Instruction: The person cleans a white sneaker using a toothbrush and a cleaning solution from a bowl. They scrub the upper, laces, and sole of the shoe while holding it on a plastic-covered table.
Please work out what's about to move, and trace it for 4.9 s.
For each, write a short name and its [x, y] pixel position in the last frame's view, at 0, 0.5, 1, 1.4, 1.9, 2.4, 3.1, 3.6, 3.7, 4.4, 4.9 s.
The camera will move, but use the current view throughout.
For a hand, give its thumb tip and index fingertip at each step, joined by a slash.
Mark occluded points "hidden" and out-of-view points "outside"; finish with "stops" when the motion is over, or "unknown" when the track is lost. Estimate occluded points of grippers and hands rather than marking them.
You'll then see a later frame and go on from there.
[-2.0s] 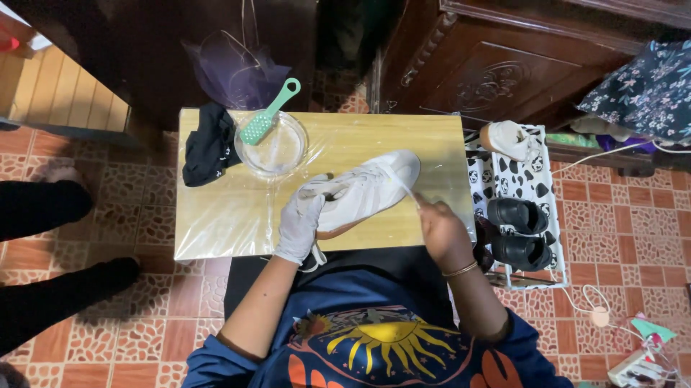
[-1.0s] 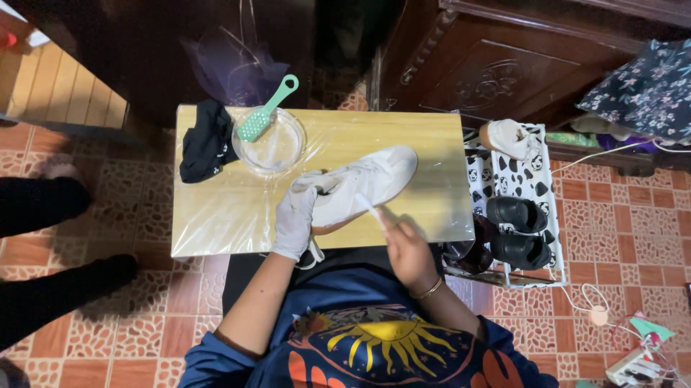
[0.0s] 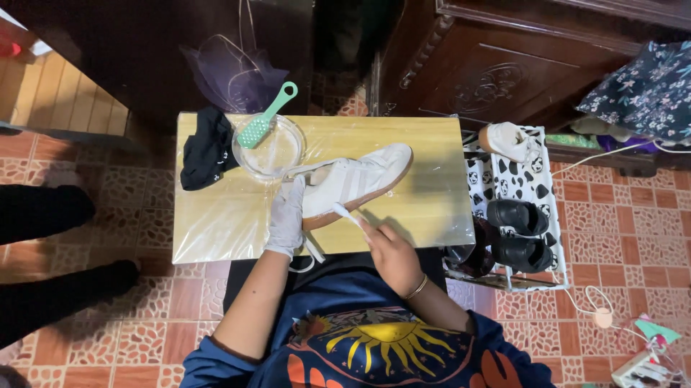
white sneaker with brown sole: [350, 184] [350, 181] [350, 180] [356, 191] [359, 196] [362, 193] [365, 198] [355, 207] [355, 205] [370, 194] [373, 195]
white and yellow toothbrush: [357, 222] [334, 224] [331, 230] [411, 187] [405, 197] [397, 199] [358, 179] [290, 137] [291, 136] [406, 183] [405, 203]
left hand: [305, 172]/[304, 171] [304, 170]/[300, 167] [296, 173]/[298, 172] [312, 184]/[311, 181] [330, 214]/[325, 191] [356, 236]/[360, 222] [361, 246]/[363, 225] [362, 250]/[367, 220] [360, 248]/[364, 219] [351, 218]/[348, 198] [349, 219]/[347, 204]
right hand: [370, 239]/[360, 221] [350, 238]/[336, 221] [346, 241]/[332, 226] [420, 203]/[413, 183] [408, 208]/[404, 199] [398, 210]/[394, 189] [375, 198]/[366, 181] [307, 145]/[306, 146] [309, 147]/[309, 147] [422, 204]/[410, 190] [408, 219]/[400, 203]

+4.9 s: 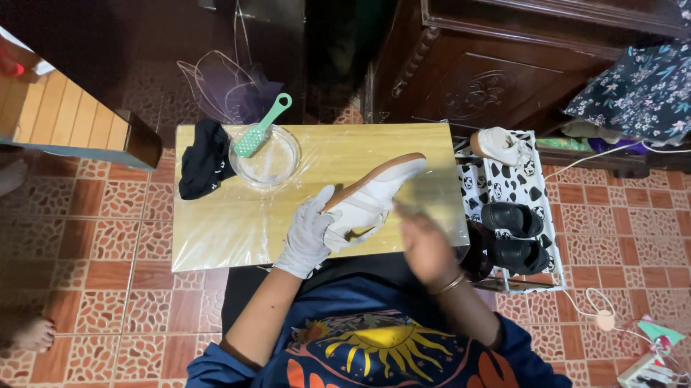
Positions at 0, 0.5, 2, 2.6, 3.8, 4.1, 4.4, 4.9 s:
white and yellow toothbrush: [398, 208] [377, 226] [400, 194] [435, 178] [402, 196] [432, 177] [433, 177] [423, 182]
left hand: [344, 225]/[342, 210] [344, 223]/[341, 206] [340, 220]/[339, 199] [340, 221]/[338, 200] [351, 230]/[336, 208] [350, 224]/[334, 210] [343, 232]/[329, 213] [342, 222]/[324, 215]
right hand: [401, 223]/[394, 208] [376, 237]/[368, 223] [412, 213]/[407, 207] [440, 200]/[435, 176] [405, 210]/[402, 187] [435, 196]/[434, 177] [438, 194]/[437, 177] [424, 199]/[426, 183]

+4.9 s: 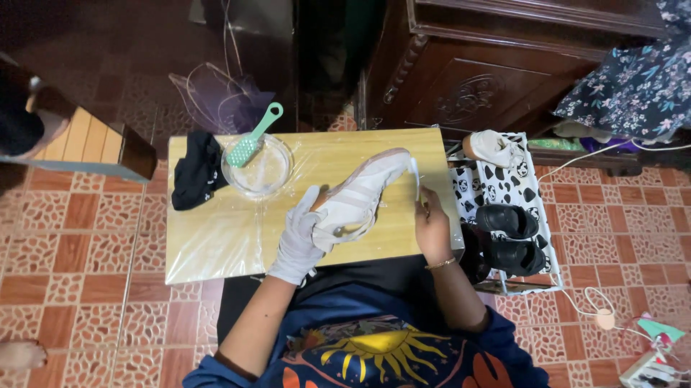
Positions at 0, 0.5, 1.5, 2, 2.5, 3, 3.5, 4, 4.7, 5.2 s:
white sneaker with brown sole: [356, 197] [356, 196] [353, 200] [351, 202] [347, 195] [343, 194] [348, 194] [349, 186] [337, 183] [338, 185]
white and yellow toothbrush: [418, 185] [419, 186] [329, 228] [342, 235] [371, 221] [362, 230] [339, 207] [282, 145] [367, 169] [361, 226]
left hand: [337, 227]/[319, 221] [336, 225]/[322, 218] [334, 227]/[287, 197] [334, 229]/[284, 198] [330, 225]/[290, 189] [325, 223]/[297, 190] [337, 234]/[306, 192] [342, 232]/[318, 193] [309, 196]/[320, 196] [317, 209]/[314, 204]
right hand: [419, 202]/[421, 187] [422, 202]/[423, 186] [350, 245]/[334, 225] [355, 247]/[343, 232] [379, 236]/[369, 218] [369, 240]/[360, 224] [361, 225]/[346, 208] [295, 155]/[291, 148] [376, 183]/[366, 163] [375, 239]/[365, 224]

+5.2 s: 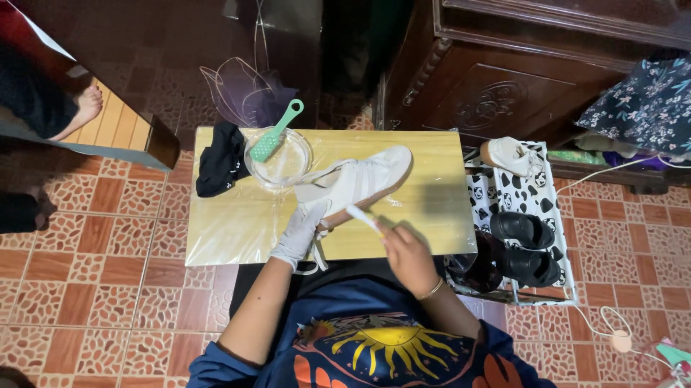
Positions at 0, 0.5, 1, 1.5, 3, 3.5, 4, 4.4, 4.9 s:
white and yellow toothbrush: [374, 224] [389, 213] [368, 195] [337, 220] [346, 229] [406, 188] [408, 187] [419, 177] [402, 187]
left hand: [331, 206]/[328, 201] [322, 206]/[326, 215] [316, 196]/[328, 210] [311, 197]/[328, 214] [309, 194]/[334, 219] [312, 192]/[326, 210] stops
right hand: [387, 238]/[377, 223] [392, 219]/[386, 202] [379, 214]/[371, 196] [357, 238]/[344, 223] [352, 241]/[344, 226] [416, 209]/[411, 189] [413, 207]/[412, 187] [421, 195]/[419, 177] [409, 203]/[404, 185]

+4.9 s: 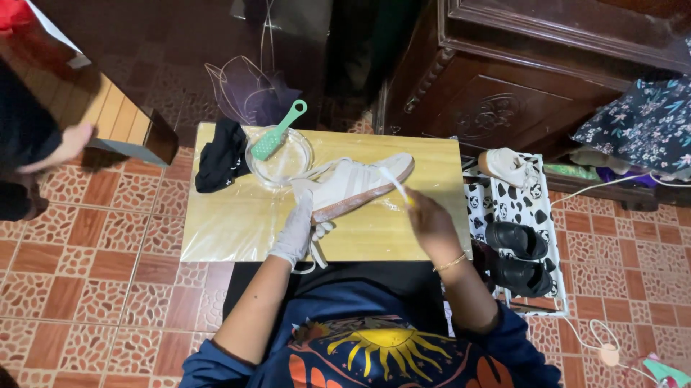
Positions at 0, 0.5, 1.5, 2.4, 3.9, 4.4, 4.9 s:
white sneaker with brown sole: [351, 185] [352, 185] [352, 185] [350, 181] [361, 199] stops
white and yellow toothbrush: [402, 191] [368, 220] [345, 220] [341, 202] [392, 187] [346, 237] [374, 221]
left hand: [309, 190]/[323, 209] [310, 190]/[323, 208] [309, 194]/[329, 215] [305, 193]/[324, 211] [348, 218]/[329, 186] [358, 237]/[318, 188] [354, 221]/[318, 191]
right hand: [408, 207]/[403, 189] [375, 233]/[369, 217] [359, 234]/[348, 220] [351, 216]/[341, 205] [404, 208]/[396, 184] [364, 251]/[348, 235] [385, 237]/[371, 219]

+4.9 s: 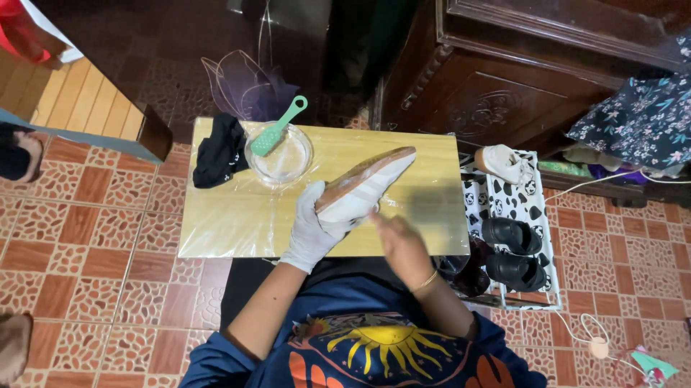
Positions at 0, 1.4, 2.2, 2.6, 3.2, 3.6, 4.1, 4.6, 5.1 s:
white and yellow toothbrush: [373, 214] [427, 178] [381, 198] [387, 185] [422, 166] [391, 193] [407, 174] [400, 178] [300, 142]
right hand: [384, 230]/[369, 213] [429, 197]/[425, 173] [389, 218]/[380, 194] [395, 208]/[389, 184] [422, 183]/[424, 159] [398, 209]/[395, 198] [408, 192]/[408, 170] [402, 194]/[401, 170] [315, 147]/[308, 147]

